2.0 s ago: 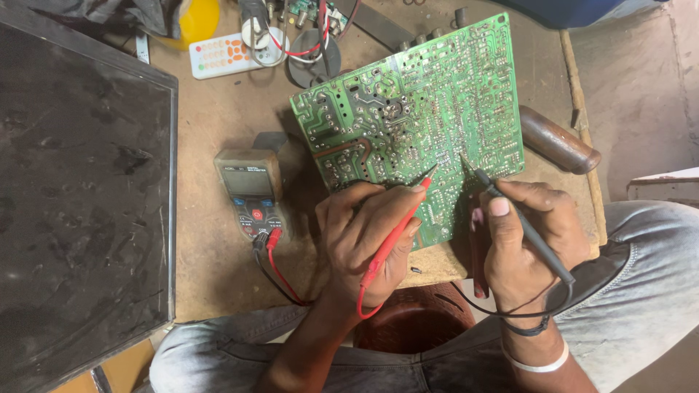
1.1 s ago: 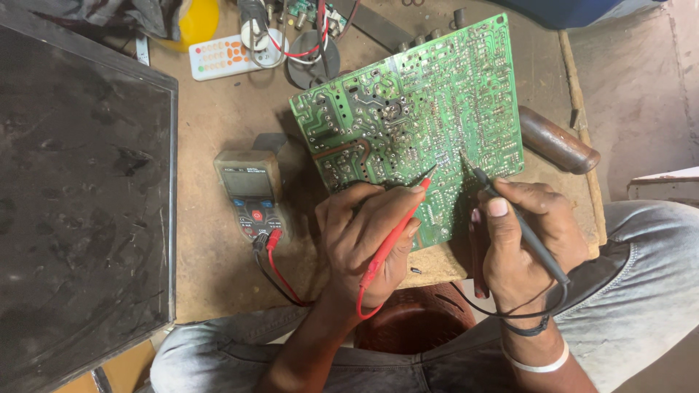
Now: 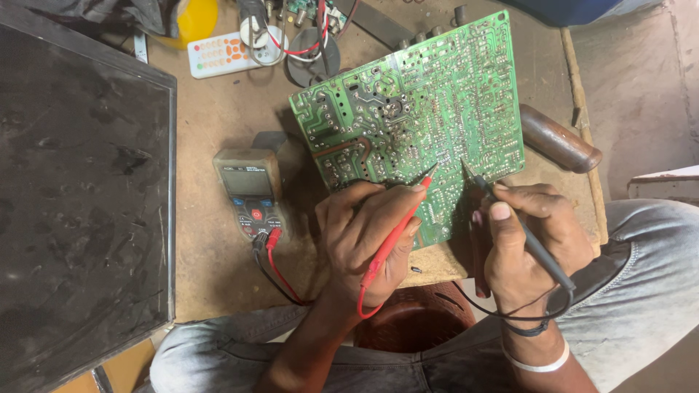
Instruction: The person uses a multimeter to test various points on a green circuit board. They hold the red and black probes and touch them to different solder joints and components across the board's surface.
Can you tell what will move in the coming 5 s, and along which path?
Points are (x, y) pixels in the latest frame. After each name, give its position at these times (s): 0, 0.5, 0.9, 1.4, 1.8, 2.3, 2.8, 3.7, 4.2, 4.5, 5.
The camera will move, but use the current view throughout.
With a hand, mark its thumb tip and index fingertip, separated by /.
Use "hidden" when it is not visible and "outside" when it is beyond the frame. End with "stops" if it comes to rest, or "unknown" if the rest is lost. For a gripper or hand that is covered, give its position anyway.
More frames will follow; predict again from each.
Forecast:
black multimeter probe: (525, 231) (525, 230) (523, 224) (522, 226) (521, 225) (523, 229) (525, 226) (524, 227) (531, 220) (513, 216) (502, 219)
right hand: (500, 197)/(503, 196) (501, 196)/(502, 194) (499, 195)/(502, 190) (498, 196)/(503, 193) (498, 195)/(502, 192) (498, 196)/(504, 190) (502, 195)/(505, 193) (502, 198)/(506, 190) (510, 194)/(516, 185) (495, 196)/(497, 178) (484, 203)/(487, 182)

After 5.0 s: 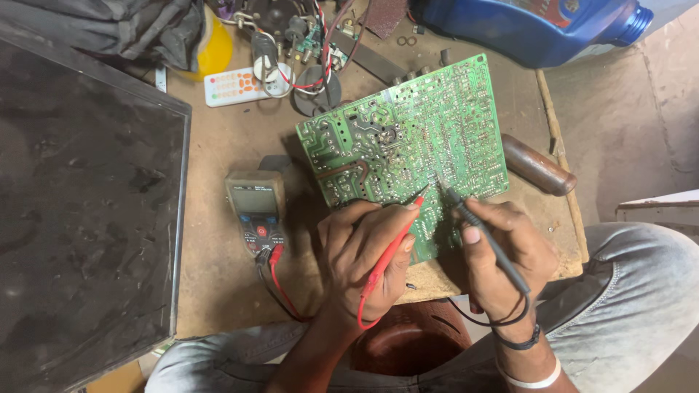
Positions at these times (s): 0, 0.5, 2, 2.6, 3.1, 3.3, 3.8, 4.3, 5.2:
black multimeter probe: (487, 239) (486, 238) (512, 191) (510, 192) (509, 190) (508, 190) (501, 188) stops
right hand: (470, 224)/(474, 205) (464, 223)/(468, 202) (466, 179)/(455, 162) (461, 175)/(453, 161) (463, 172)/(455, 157) (463, 174)/(455, 160) (457, 170)/(452, 153) (450, 174)/(445, 156) (451, 170)/(449, 153)

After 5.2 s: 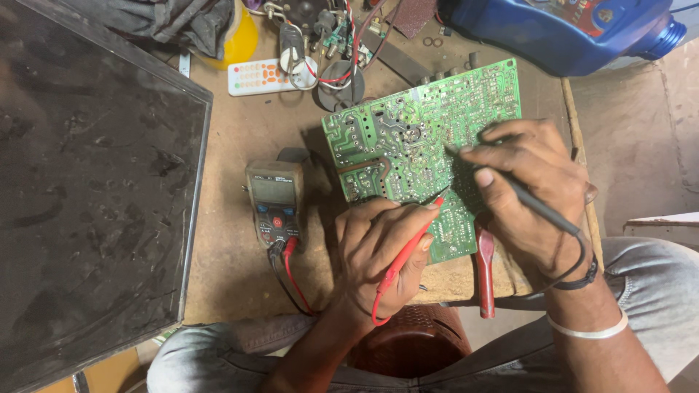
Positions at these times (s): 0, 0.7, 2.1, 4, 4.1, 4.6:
red multimeter probe: (410, 247) (412, 246) (406, 244) hidden hidden (384, 213)
black multimeter probe: (519, 191) (517, 190) (521, 201) hidden (617, 271) (544, 212)
left hand: (428, 233)/(432, 207) (430, 232)/(434, 205) (429, 226)/(431, 205) (514, 183)/(521, 162) (468, 185)/(475, 163) (390, 222)/(389, 192)
right hand: (474, 169)/(472, 152) (472, 170)/(469, 152) (484, 179)/(480, 154) (601, 281)/(615, 264) (592, 263)/(607, 245) (510, 196)/(515, 175)

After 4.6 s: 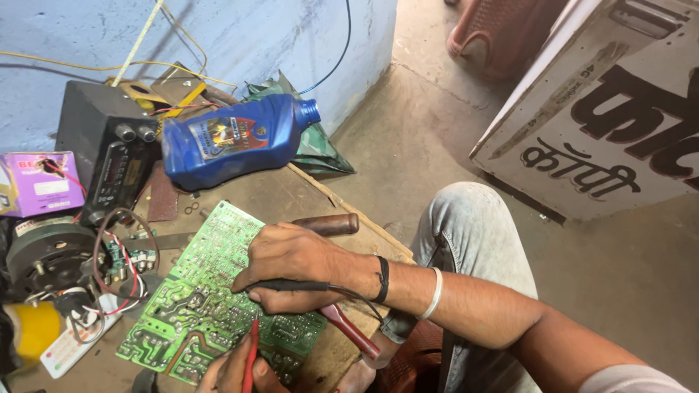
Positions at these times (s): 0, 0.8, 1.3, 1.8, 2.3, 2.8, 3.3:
red multimeter probe: (252, 355) (250, 358) (244, 371) (244, 371) (239, 379) stops
black multimeter probe: (286, 285) (280, 286) (271, 288) (270, 281) (272, 291) (272, 295) (277, 294)
left hand: (260, 358)/(247, 336) (258, 358)/(243, 335) (251, 361)/(236, 342) (253, 352)/(233, 337) (249, 355)/(227, 341) stops
right hand: (257, 298)/(240, 292) (255, 298)/(234, 291) (241, 304)/(223, 295) (242, 296)/(229, 282) (242, 306)/(232, 299) (249, 313)/(235, 307) (252, 313)/(239, 307)

